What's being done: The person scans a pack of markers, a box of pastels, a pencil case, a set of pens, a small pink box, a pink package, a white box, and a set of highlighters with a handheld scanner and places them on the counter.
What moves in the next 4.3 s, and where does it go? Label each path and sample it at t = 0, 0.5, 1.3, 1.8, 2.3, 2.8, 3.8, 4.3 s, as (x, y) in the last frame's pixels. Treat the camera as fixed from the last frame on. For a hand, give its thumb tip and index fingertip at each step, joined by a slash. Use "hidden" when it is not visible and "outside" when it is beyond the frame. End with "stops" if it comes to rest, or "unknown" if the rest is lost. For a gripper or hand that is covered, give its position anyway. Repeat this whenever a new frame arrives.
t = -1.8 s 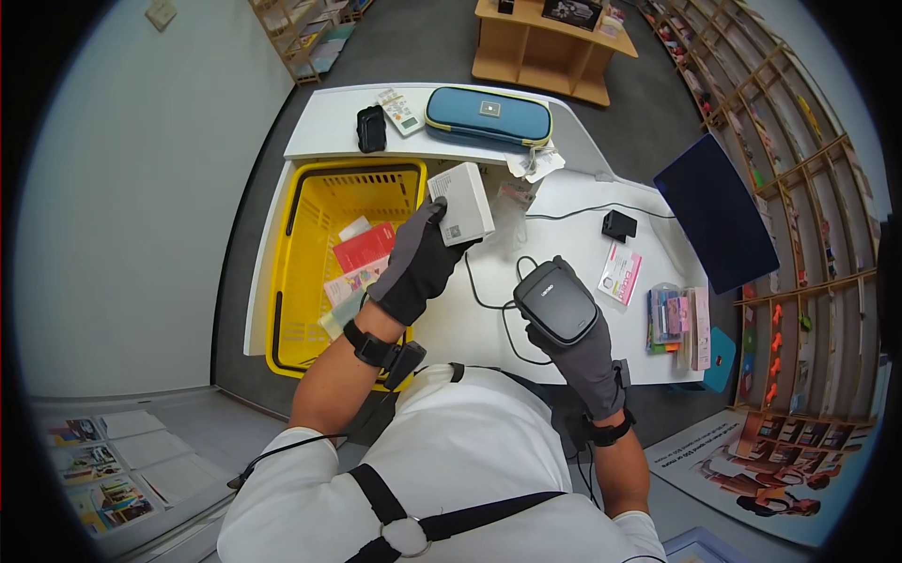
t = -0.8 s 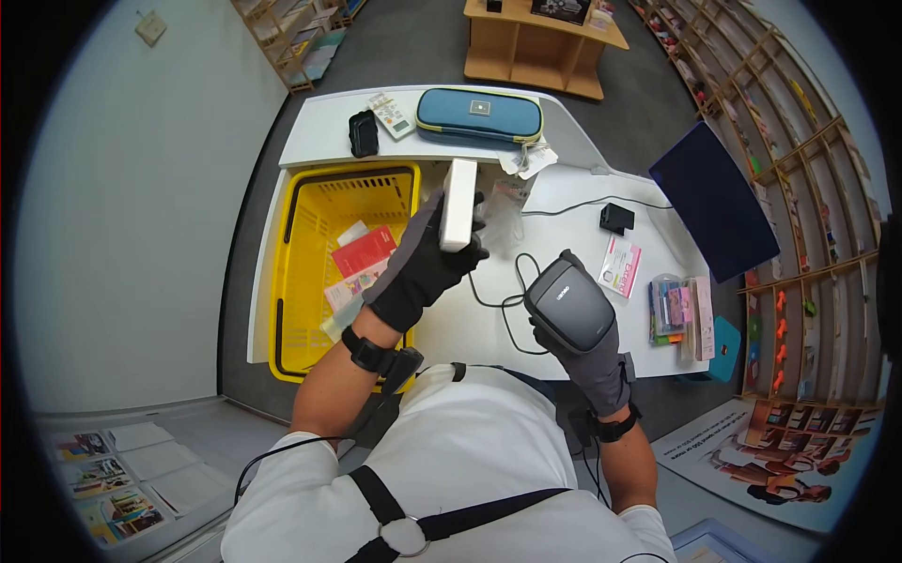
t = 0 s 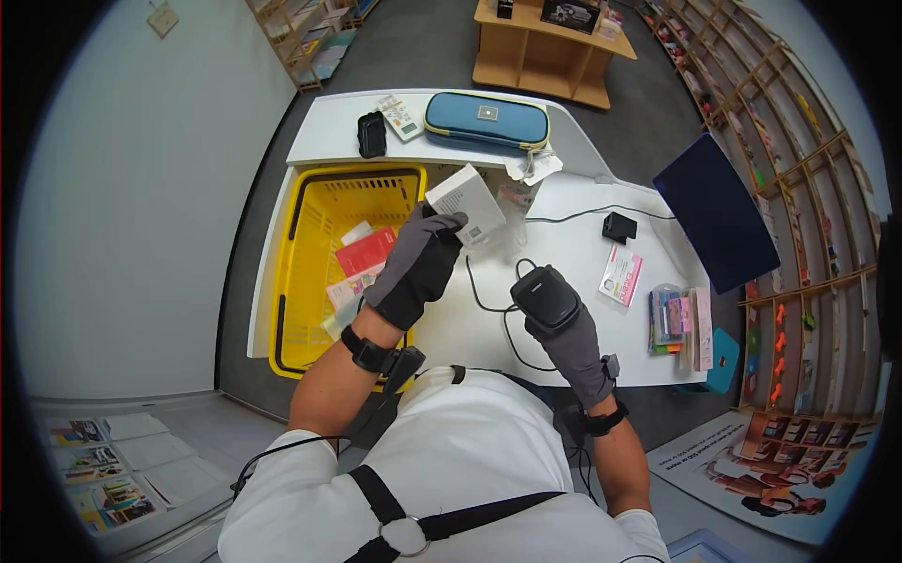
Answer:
small white box: (467, 205) (458, 205) (452, 201) (463, 202) (462, 201) (469, 217) (518, 268) (537, 290)
black handheld barcode scanner: (545, 298) (541, 319) (541, 318) (545, 321) (537, 297) (564, 296) stops
left hand: (466, 226)/(461, 210) (460, 240)/(458, 222) (445, 222)/(437, 205) (454, 212)/(451, 198) (450, 209)/(448, 195) (454, 235)/(455, 215) (512, 280)/(520, 247) (546, 296)/(546, 269)
right hand: (526, 320)/(545, 277) (522, 340)/(544, 278) (521, 340)/(552, 273) (519, 338)/(554, 268) (522, 321)/(545, 265) (552, 309)/(564, 291) (570, 298)/(601, 273) (559, 294)/(552, 267)

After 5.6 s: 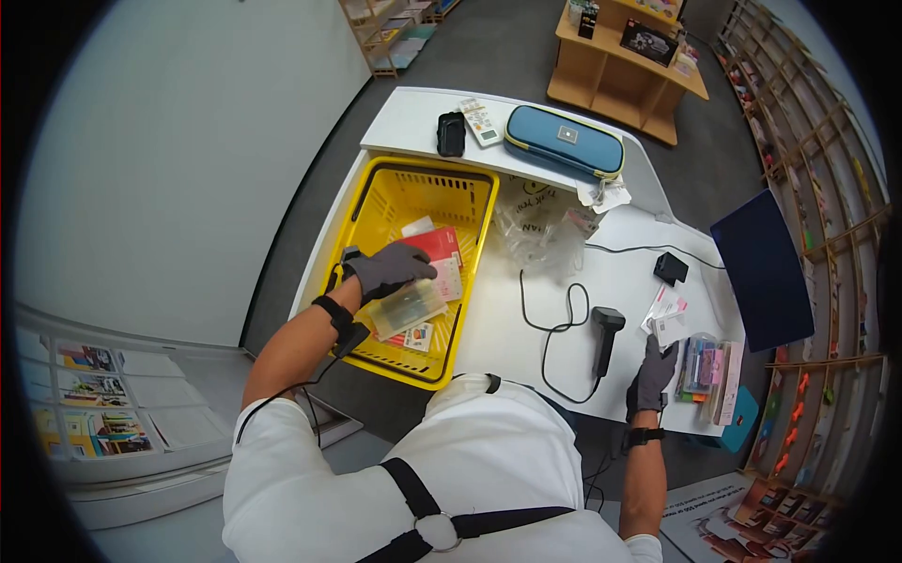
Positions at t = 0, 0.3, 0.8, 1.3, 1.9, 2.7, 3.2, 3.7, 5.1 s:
black handheld barcode scanner: (606, 329) (606, 329) (608, 327) (606, 326) (609, 327) (666, 308) (638, 329) (609, 348) (608, 332)
clear pouch of pastel highlighters: (406, 308) (405, 315) (411, 309) (407, 296) (416, 272) (483, 181) (512, 273) (510, 279) (542, 247)
left hand: (433, 272)/(427, 265) (423, 315)/(424, 256) (421, 316)/(426, 260) (423, 292)/(433, 247) (436, 258)/(430, 239) (442, 174)/(450, 163) (500, 182)/(554, 206) (498, 181)/(556, 200) (511, 218)/(530, 211)
right hand: (651, 338)/(673, 336) (613, 347)/(649, 339) (591, 342)/(612, 330) (594, 338)/(602, 334) (596, 341)/(600, 341) (631, 329)/(634, 310) (610, 346)/(611, 321) (577, 369)/(609, 310) (583, 355)/(589, 335)

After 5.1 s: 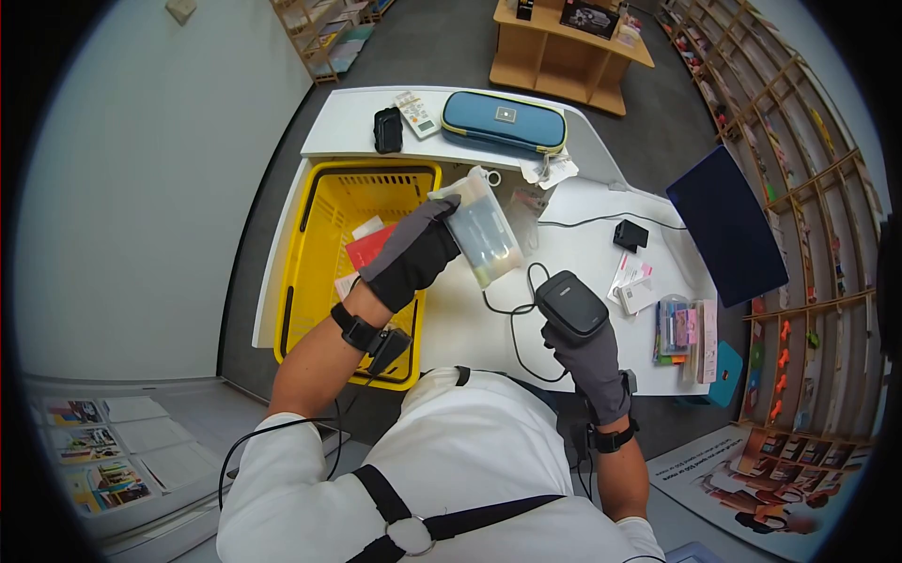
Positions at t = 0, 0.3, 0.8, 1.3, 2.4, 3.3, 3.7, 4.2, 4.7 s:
black handheld barcode scanner: (571, 307) (564, 311) (572, 312) (555, 334) (549, 341) (549, 348) (550, 341) (546, 339) (579, 297)
clear pouch of pastel highlighters: (482, 229) (471, 218) (441, 240) (440, 254) (426, 280) (424, 285) (424, 285) (424, 285) (436, 284)
left hand: (454, 205)/(473, 196) (458, 212)/(469, 197) (415, 177)/(455, 186) (424, 166)/(490, 201) (451, 195)/(481, 223) (444, 217)/(473, 204) (448, 219)/(471, 214) (453, 217)/(475, 213) (455, 209)/(494, 224)
right hand: (547, 333)/(551, 312) (541, 336)/(549, 315) (541, 338)/(550, 317) (534, 359)/(552, 285) (540, 363)/(543, 291) (547, 364)/(536, 295) (543, 358)/(540, 287) (544, 356)/(534, 288) (565, 316)/(570, 309)

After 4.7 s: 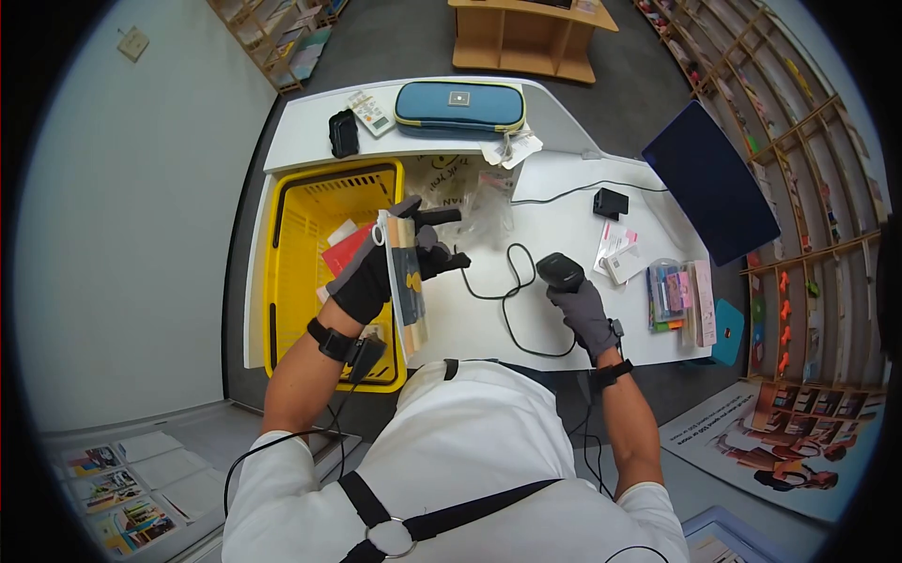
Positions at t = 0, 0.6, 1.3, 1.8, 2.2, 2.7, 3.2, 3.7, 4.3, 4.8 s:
clear pouch of pastel highlighters: (406, 283) (431, 284) (475, 258) (519, 258) (634, 261) (627, 260) stops
flat pink package: (338, 291) (338, 291) (338, 291) (338, 291) (338, 291) (338, 291) (338, 291) (356, 281) (345, 267) (263, 239)
left hand: (413, 205)/(456, 213) (427, 204)/(449, 219) (434, 187)/(459, 195) (464, 202)/(492, 209) (413, 201)/(442, 203) (298, 201)/(318, 194) (363, 276)/(350, 261) (372, 302)/(366, 247) (369, 297)/(352, 239) (268, 222)/(313, 200)
right hand: (548, 296)/(554, 287) (552, 296)/(561, 280) (542, 295)/(561, 249) (533, 295)/(527, 289) (633, 271)/(626, 277) (626, 285)/(620, 286) (599, 287)/(636, 270) (552, 309)/(572, 283) (554, 297)/(557, 293) (553, 295)/(556, 285)

